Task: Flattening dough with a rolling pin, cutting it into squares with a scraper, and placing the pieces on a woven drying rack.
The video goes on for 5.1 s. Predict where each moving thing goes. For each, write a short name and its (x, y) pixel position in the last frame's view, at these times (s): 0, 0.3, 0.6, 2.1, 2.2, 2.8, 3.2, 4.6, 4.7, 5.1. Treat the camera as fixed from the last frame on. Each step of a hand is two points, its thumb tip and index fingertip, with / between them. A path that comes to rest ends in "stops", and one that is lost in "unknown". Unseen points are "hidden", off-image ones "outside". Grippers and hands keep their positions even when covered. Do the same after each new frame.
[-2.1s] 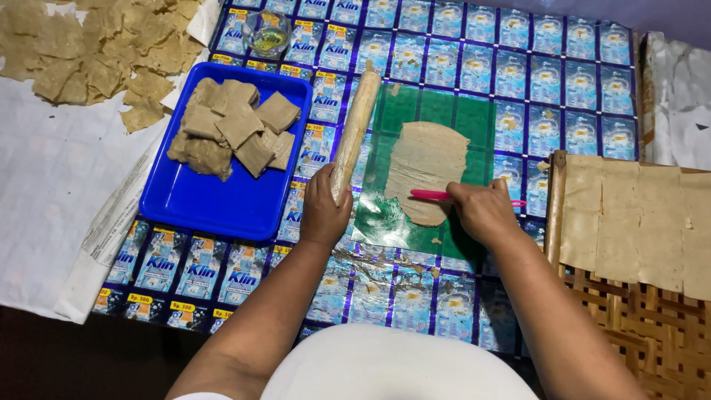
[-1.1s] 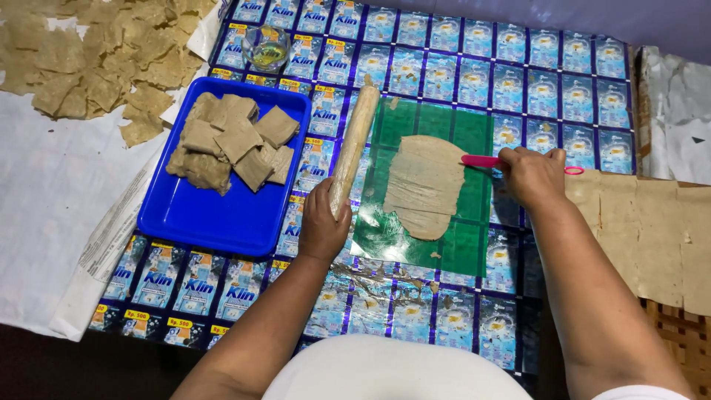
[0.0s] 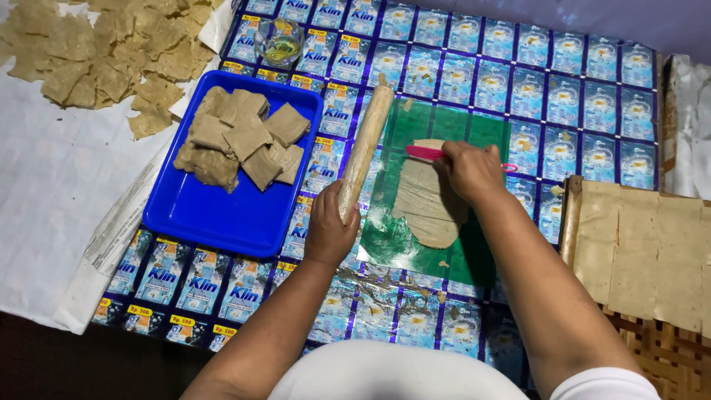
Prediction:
pink plastic scraper: (448, 157) (499, 207) (490, 262) (459, 244) (459, 240) (466, 198) (449, 249) (431, 197) (433, 190) (474, 226)
right hand: (443, 164)/(446, 160) (496, 207)/(494, 215) (489, 259)/(489, 266) (456, 245)/(468, 242) (456, 239)/(469, 236) (462, 198)/(474, 197) (445, 243)/(457, 245) (428, 197)/(438, 196) (430, 188)/(440, 186) (475, 236)/(475, 212)

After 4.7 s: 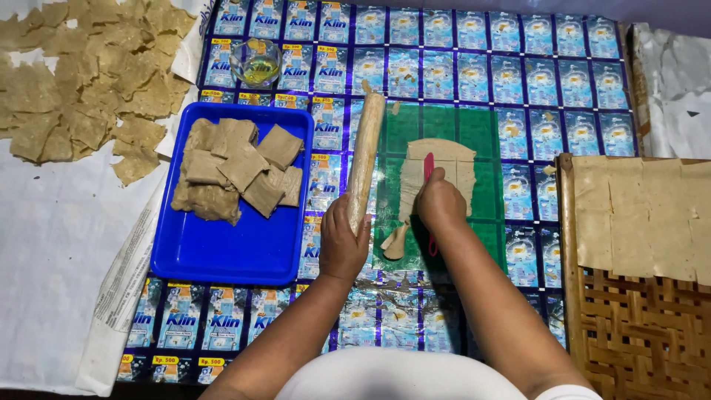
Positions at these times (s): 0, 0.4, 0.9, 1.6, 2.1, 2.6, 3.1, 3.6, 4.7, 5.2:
pink plastic scraper: (430, 187) (479, 218) (493, 203) (495, 136) (524, 142) (489, 161) (473, 190) (462, 204) (509, 228) (515, 223)
cut rectangular dough piece: hidden (437, 189) (437, 189) (437, 189) (437, 189) (437, 189) (437, 189) (440, 187) (456, 196) outside
left hand: (368, 216)/(349, 196) (368, 216)/(348, 197) (365, 217)/(346, 198) (359, 215)/(342, 198) (359, 213)/(341, 196) (361, 215)/(344, 198) (380, 222)/(367, 202) (404, 167)/(414, 174) (446, 174)/(445, 195) outside/(699, 232)
right hand: (428, 186)/(437, 182) (482, 228)/(477, 205) (489, 212)/(478, 191) (501, 136)/(502, 136) (535, 138)/(523, 137) (495, 171)/(480, 154) (472, 188)/(476, 194) (461, 204)/(463, 206) (532, 270)/(532, 253) (617, 356)/(624, 336)

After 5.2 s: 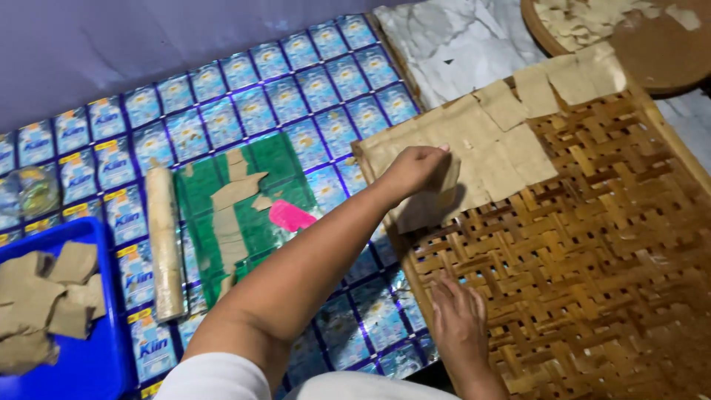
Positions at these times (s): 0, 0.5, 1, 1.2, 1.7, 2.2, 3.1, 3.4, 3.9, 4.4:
pink plastic scraper: (308, 226) (308, 226) (308, 226) (308, 226) (308, 226) (308, 226) (313, 231) (271, 315) (258, 212) (308, 202)
beige dough sheet: (230, 206) (230, 206) (230, 206) (230, 206) (230, 206) (230, 206) (230, 206) (230, 206) (248, 186) (250, 188)
cut rectangular dough piece: (448, 174) (592, 157) (567, 141) (567, 139) (568, 142) (590, 134) hidden hidden hidden hidden
left hand: (443, 149)/(435, 177) (603, 128)/(601, 137) (557, 116)/(552, 128) (558, 113)/(557, 122) (549, 115)/(556, 104) (458, 189)/(470, 174) (216, 304)/(195, 285) (205, 307)/(188, 285) (216, 303)/(197, 285) (212, 296)/(212, 282)
right hand: (436, 307)/(433, 287) (442, 311)/(439, 282) (448, 309)/(446, 285) (450, 312)/(447, 286) (449, 310)/(448, 286) (453, 306)/(451, 285) (329, 249)/(315, 228) (286, 316)/(272, 308) (264, 213)/(262, 210) (312, 206)/(315, 204)

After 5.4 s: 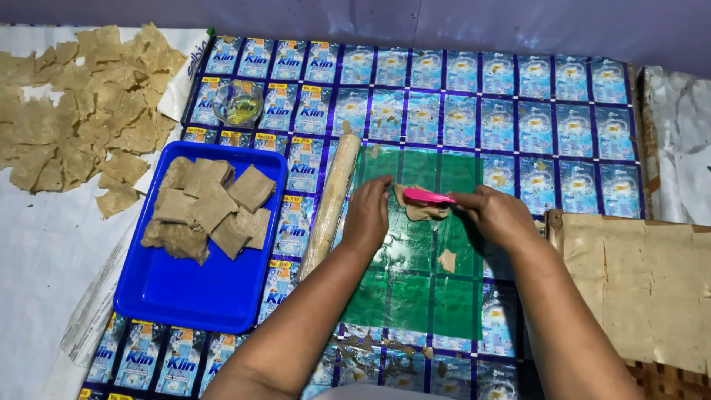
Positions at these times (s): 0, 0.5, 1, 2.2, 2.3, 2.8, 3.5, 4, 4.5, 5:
cream rolling pin: (330, 206) (330, 206) (330, 206) (330, 206) (330, 206) (321, 202) (422, 204) (426, 210) (424, 208) (413, 216)
pink plastic scraper: (447, 200) (461, 216) (488, 261) (445, 245) (448, 246) (424, 328) (422, 337) stops
beige dough sheet: (422, 206) (426, 207) (428, 228) (428, 224) (427, 225) (419, 241) stops
left hand: (384, 194)/(393, 179) (414, 205)/(420, 188) (417, 246)/(417, 210) (417, 227)/(432, 204) (415, 226)/(424, 194) (327, 230)/(301, 197) (414, 202)/(407, 165) (404, 189)/(394, 164) (397, 183)/(391, 159) (385, 207)/(377, 181)
right hand: (465, 208)/(450, 201) (471, 226)/(460, 214) (487, 282)/(489, 257) (445, 279)/(445, 242) (448, 285)/(447, 243) (422, 348)/(418, 322) (460, 188)/(468, 187) (459, 190)/(472, 168) (457, 186)/(465, 157) (441, 206)/(455, 178)

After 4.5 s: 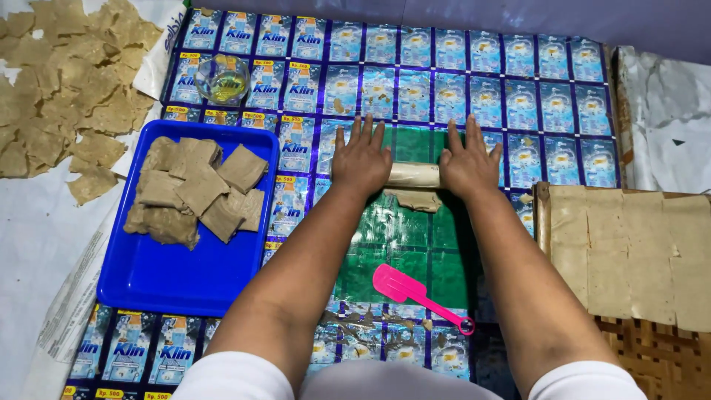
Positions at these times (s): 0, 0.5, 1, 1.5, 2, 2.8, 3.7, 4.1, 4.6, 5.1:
cream rolling pin: (413, 176) (406, 187) (398, 212) (390, 224) (405, 189) (408, 181) (445, 159) (415, 203) (402, 196) (401, 209)
beige dough sheet: (416, 198) (416, 198) (398, 185) (388, 192) (413, 207) (413, 207) (411, 191) (405, 198) stops
left hand: (388, 149)/(381, 125) (377, 171)/(369, 146) (369, 215)/(372, 194) (361, 234)/(361, 208) (390, 200)/(390, 168) (375, 148)/(371, 126) (415, 210)/(408, 205) (360, 184)/(358, 154) (368, 166)/(361, 147) (370, 187)/(363, 164)
right hand: (445, 151)/(453, 123) (431, 169)/(444, 143) (413, 168)/(409, 150) (405, 191)/(404, 186) (444, 163)/(454, 163) (436, 144)/(444, 122) (465, 203)/(483, 171) (458, 226)/(458, 192) (430, 177)/(434, 157) (426, 208)/(449, 177)

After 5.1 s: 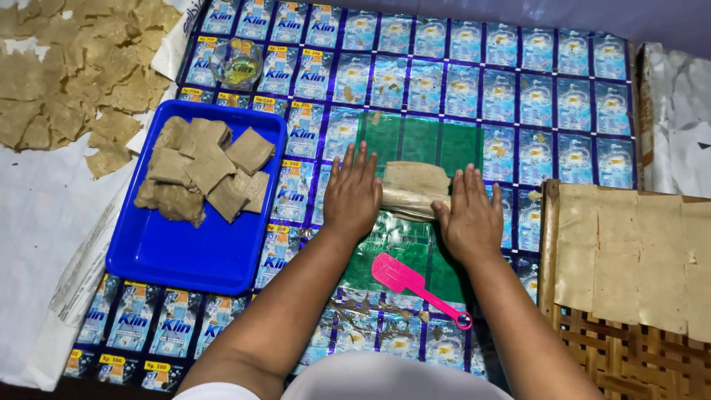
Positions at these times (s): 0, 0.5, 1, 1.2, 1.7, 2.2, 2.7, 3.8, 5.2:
cream rolling pin: (409, 201) (416, 173) (409, 197) (405, 206) (414, 174) (408, 193) (410, 204) (406, 243) (404, 206)
left hand: (379, 180)/(373, 156) (381, 123)/(376, 97) (371, 188)/(370, 161) (369, 207)/(368, 178) (385, 131)/(376, 110) (371, 182)/(366, 156) (373, 178)/(371, 150) (354, 256)/(359, 223) (370, 199)/(369, 172)
right hand: (435, 203)/(460, 172) (447, 134)/(461, 118) (431, 202)/(455, 169) (428, 229)/(454, 194) (441, 141)/(456, 118) (434, 194)/(455, 165) (445, 188)/(463, 160) (433, 270)/(465, 232) (437, 202)/(456, 171)

